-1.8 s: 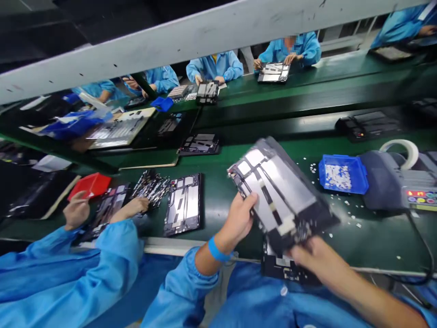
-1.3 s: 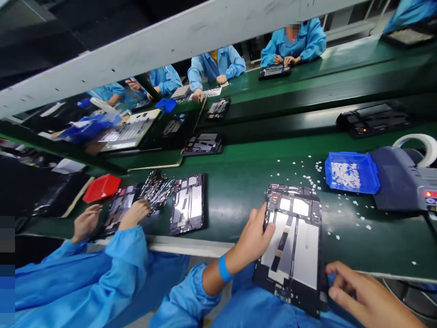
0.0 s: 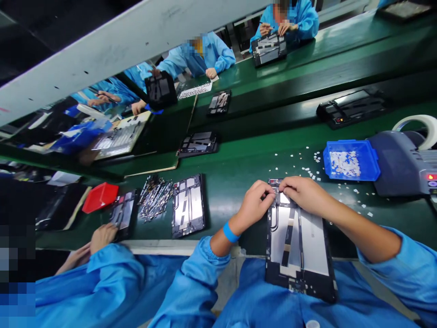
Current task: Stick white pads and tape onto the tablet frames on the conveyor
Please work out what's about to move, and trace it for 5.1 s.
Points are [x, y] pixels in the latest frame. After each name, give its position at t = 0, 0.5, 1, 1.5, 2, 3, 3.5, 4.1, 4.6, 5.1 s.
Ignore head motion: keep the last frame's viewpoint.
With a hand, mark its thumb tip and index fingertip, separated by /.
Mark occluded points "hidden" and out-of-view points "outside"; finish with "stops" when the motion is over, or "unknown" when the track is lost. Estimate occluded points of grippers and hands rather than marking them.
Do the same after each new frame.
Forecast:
left hand: [273, 194]/[275, 196] [272, 195]/[275, 195] [269, 194]/[270, 192] [273, 202]/[275, 202] [276, 203]/[277, 204] [269, 201]/[271, 202] [270, 202]/[272, 204] [263, 198]/[269, 194] [269, 199]/[276, 192] [268, 197]/[277, 194]
right hand: [285, 190]/[278, 194] [288, 185]/[282, 187] [278, 194]/[278, 198] [280, 199]/[275, 199] [288, 194]/[288, 200] [278, 199]/[277, 203] [288, 195]/[287, 200] [280, 190]/[285, 197] [282, 190]/[287, 199] [284, 191]/[289, 198]

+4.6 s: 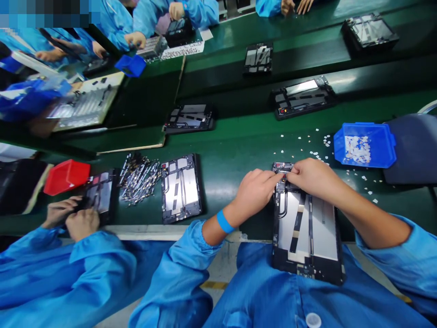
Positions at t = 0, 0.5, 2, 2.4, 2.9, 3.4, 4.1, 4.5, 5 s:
black tablet frame with silver panel: [307, 223] [306, 223] [310, 218] [312, 218] [307, 218] [311, 217] [315, 220] stops
small piece of tape: hidden hidden hidden hidden hidden hidden outside [311, 189] [282, 176]
left hand: [276, 184]/[283, 176] [275, 182]/[284, 179] [274, 173]/[275, 174] [283, 181]/[278, 180] [279, 178]/[277, 177] [285, 172]/[276, 168] [277, 177]/[271, 173] [312, 190]/[305, 192] [277, 187]/[278, 190]
right hand: [290, 175]/[296, 184] [292, 176]/[297, 184] [325, 183]/[323, 171] [328, 183]/[327, 169] [325, 182]/[323, 170] [423, 190]/[417, 191] outside/[427, 199] [314, 195]/[304, 196] [298, 179]/[284, 174]

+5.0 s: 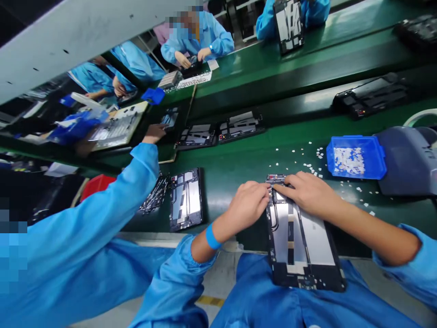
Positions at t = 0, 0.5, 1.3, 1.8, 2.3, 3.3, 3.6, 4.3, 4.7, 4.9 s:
left hand: [267, 198]/[268, 202] [271, 189]/[271, 192] [271, 186]/[271, 190] [270, 187]/[270, 187] [270, 190]/[269, 185] [267, 189]/[271, 188] [267, 190]/[271, 186] [267, 194]/[269, 190] stops
right hand: [288, 190]/[275, 186] [289, 189]/[275, 187] [288, 190]/[276, 187] [288, 190]/[276, 187] [289, 190]/[277, 187] [281, 180]/[277, 178] [276, 184]/[277, 178] [279, 189]/[274, 183] [280, 189]/[274, 183] [288, 194]/[276, 188]

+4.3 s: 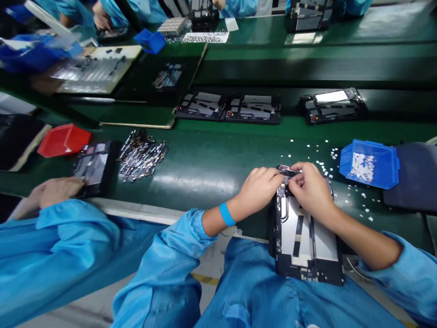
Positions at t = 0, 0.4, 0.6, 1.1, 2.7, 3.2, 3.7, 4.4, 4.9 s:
black tablet frame with silver panel: [307, 228] [308, 228] [308, 227] [306, 229] hidden [181, 175] stops
black tablet frame with silver panel: [333, 105] [333, 105] [333, 105] [333, 105] hidden [354, 129] [301, 225] [302, 221] hidden
black tablet frame with silver panel: [253, 108] [253, 108] [253, 108] [253, 108] [253, 108] [253, 108] [253, 108] [252, 104] [321, 233]
right hand: [294, 181]/[290, 174] [295, 181]/[289, 174] [301, 188]/[289, 180] [299, 187]/[287, 179] unknown

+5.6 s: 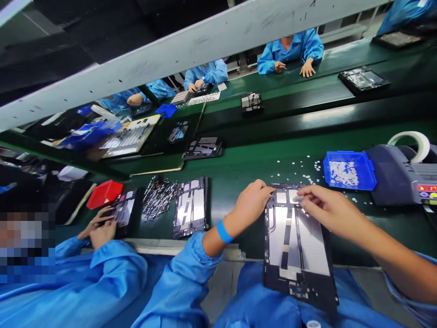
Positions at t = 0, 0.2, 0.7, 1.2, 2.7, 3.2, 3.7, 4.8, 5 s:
left hand: [268, 194]/[276, 191] [266, 194]/[271, 196] [267, 194]/[274, 195] [272, 204]/[272, 195] [268, 202]/[265, 201] [271, 201]/[265, 202] [260, 202]/[262, 200] [266, 201]/[272, 195] [263, 199]/[272, 194]
right hand: [303, 202]/[297, 198] [285, 191]/[278, 190] [281, 184]/[272, 186] [276, 194]/[274, 197] [272, 200]/[274, 204] [282, 194]/[283, 199] [289, 190]/[289, 193] [285, 192]/[277, 191] [290, 201]/[274, 197]

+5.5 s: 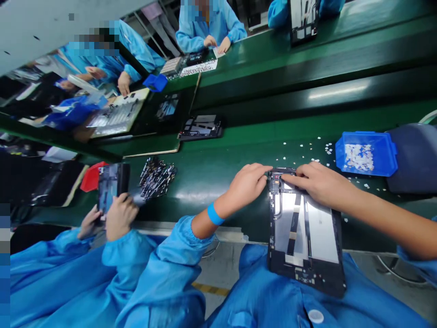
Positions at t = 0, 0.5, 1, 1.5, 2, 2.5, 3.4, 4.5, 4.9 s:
small piece of tape: hidden hidden outside [296, 182] [275, 178] hidden hidden hidden hidden
left hand: [264, 177]/[275, 170] [275, 173]/[272, 171] [267, 170]/[262, 167] [296, 181]/[291, 184] [268, 187]/[269, 190] [271, 194]/[274, 198] [275, 177]/[275, 181] [272, 179]/[272, 175] [277, 179]/[276, 173]
right hand: [302, 182]/[284, 177] [406, 203]/[400, 204] outside [296, 188]/[290, 192] [296, 181]/[281, 177] stops

